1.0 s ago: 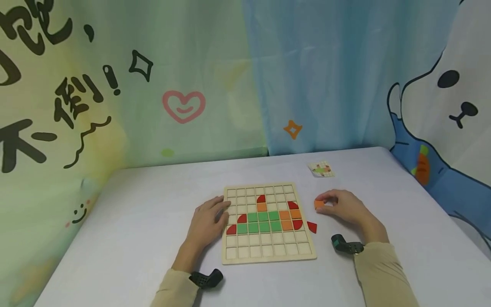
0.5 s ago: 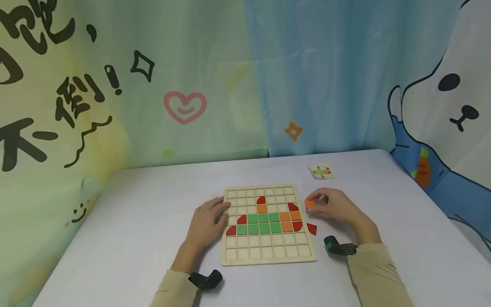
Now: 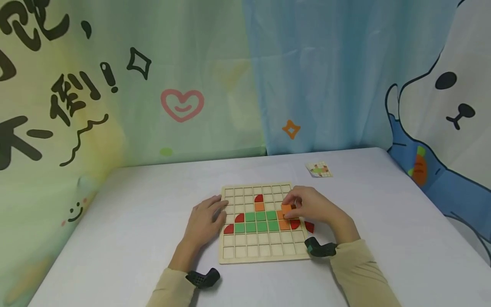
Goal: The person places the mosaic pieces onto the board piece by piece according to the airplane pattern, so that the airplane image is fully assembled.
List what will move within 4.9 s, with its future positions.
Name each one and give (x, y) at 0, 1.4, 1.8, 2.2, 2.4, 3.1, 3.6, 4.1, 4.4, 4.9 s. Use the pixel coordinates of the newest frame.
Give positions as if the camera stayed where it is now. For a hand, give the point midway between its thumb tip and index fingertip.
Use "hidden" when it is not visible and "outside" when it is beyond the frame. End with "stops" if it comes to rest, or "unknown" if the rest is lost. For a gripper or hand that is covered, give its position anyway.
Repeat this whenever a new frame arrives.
orange square mosaic tile: (286, 209) (262, 236) stops
red quarter-circle mosaic tile: (310, 227) (310, 227) (310, 227) (310, 227) (310, 227) (310, 227) (308, 222) (307, 218) (307, 217) (301, 204)
right hand: (288, 210) (268, 236) (269, 236) (268, 237) (270, 234) (313, 223) (311, 218) (310, 219) (310, 217) (302, 207)

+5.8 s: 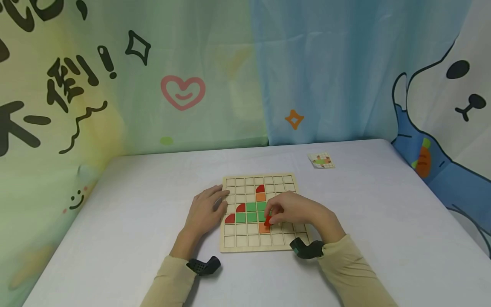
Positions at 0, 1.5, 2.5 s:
red quarter-circle mosaic tile: (268, 221) (266, 239) (266, 239)
right hand: (274, 220) (271, 235) (273, 234)

